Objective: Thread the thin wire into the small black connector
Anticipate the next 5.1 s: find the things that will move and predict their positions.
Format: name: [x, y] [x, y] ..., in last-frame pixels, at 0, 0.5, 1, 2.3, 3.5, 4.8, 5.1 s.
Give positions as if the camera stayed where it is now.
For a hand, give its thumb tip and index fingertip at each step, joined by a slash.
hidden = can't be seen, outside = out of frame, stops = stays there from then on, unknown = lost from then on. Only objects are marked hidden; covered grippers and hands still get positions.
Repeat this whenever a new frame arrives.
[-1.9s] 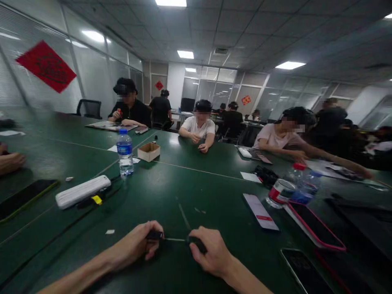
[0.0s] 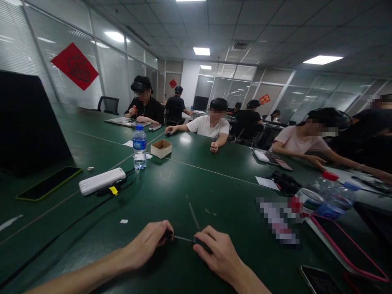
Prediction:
left hand: [167, 222]/[172, 239] [174, 235]/[177, 242] [172, 226]/[176, 238] [175, 227]/[176, 235] [173, 228]/[175, 229] [171, 226]/[172, 228] [171, 226]/[172, 228]

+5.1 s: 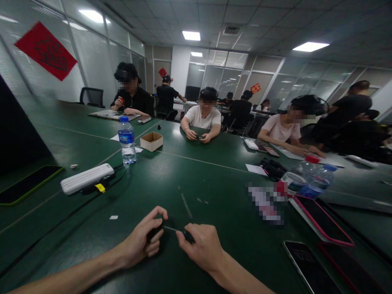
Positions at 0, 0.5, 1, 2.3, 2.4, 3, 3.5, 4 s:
small black connector: [155, 229] [155, 239] [163, 224] [175, 218] stops
thin screwdriver with dark handle: [181, 233] [183, 240] [196, 237] [199, 225] [198, 225] [198, 222] stops
left hand: [163, 217]/[164, 219] [166, 225]/[167, 225] [169, 213]/[174, 216] [181, 223]/[185, 214] [181, 222]/[184, 213] [179, 219]/[186, 211] [178, 219]/[184, 211] [179, 221]/[184, 214]
right hand: [181, 232]/[187, 236] [178, 247]/[186, 248] [195, 237]/[201, 240] [199, 225]/[204, 229] [199, 225]/[204, 230] [199, 222]/[201, 224] [201, 221]/[199, 215] [198, 224]/[197, 219]

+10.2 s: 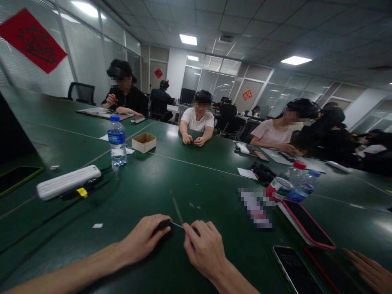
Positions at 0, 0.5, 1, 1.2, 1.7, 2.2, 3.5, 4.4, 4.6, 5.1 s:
small black connector: [164, 225] [163, 223] [163, 229] [164, 232] [165, 226] [164, 221] [162, 222] [163, 223] [161, 221] [163, 213]
thin screwdriver with dark handle: [185, 229] [184, 225] [185, 230] [186, 233] [179, 240] [186, 225] [185, 226] [178, 255] [185, 230] [187, 227]
left hand: [169, 228]/[174, 223] [169, 226]/[174, 222] [169, 233]/[174, 229] [168, 237]/[175, 230] [170, 230]/[177, 225] [169, 227]/[176, 220] [169, 226]/[176, 218] [170, 226]/[174, 222] [169, 224]/[174, 217] [164, 215]/[168, 207]
right hand: [188, 232]/[183, 225] [190, 233]/[183, 219] [192, 236]/[183, 226] [193, 238]/[184, 228] [183, 244]/[175, 239] [189, 227]/[185, 227] [189, 229]/[184, 222] [182, 259]/[174, 253] [189, 233]/[183, 228] [190, 232]/[182, 222]

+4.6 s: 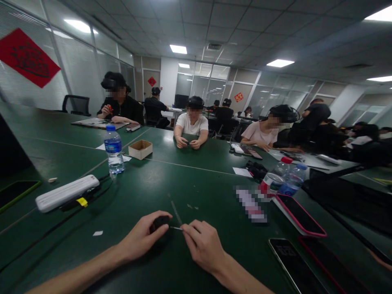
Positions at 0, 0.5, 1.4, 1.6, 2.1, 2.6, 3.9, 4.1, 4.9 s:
small black connector: [160, 222] [161, 214] [160, 220] [160, 221] [163, 225] [162, 226] [160, 223] stops
left hand: [168, 225]/[173, 217] [162, 216]/[166, 209] [167, 225]/[163, 219] [167, 225]/[166, 220] [167, 228]/[171, 222] stops
right hand: [187, 231]/[182, 228] [188, 231]/[180, 222] [187, 229]/[180, 220] [188, 228]/[181, 219] [188, 232]/[182, 224] [185, 235]/[182, 233] [185, 230]/[182, 227] stops

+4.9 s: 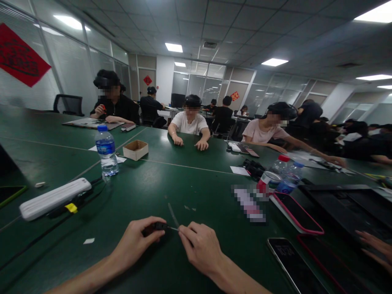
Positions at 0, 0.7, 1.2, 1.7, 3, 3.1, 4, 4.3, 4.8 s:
thin screwdriver with dark handle: [181, 231] [181, 233] [176, 242] [180, 231] stops
right hand: [183, 233]/[180, 231] [183, 235]/[179, 231] [177, 246]/[174, 242] [183, 235]/[179, 232] stops

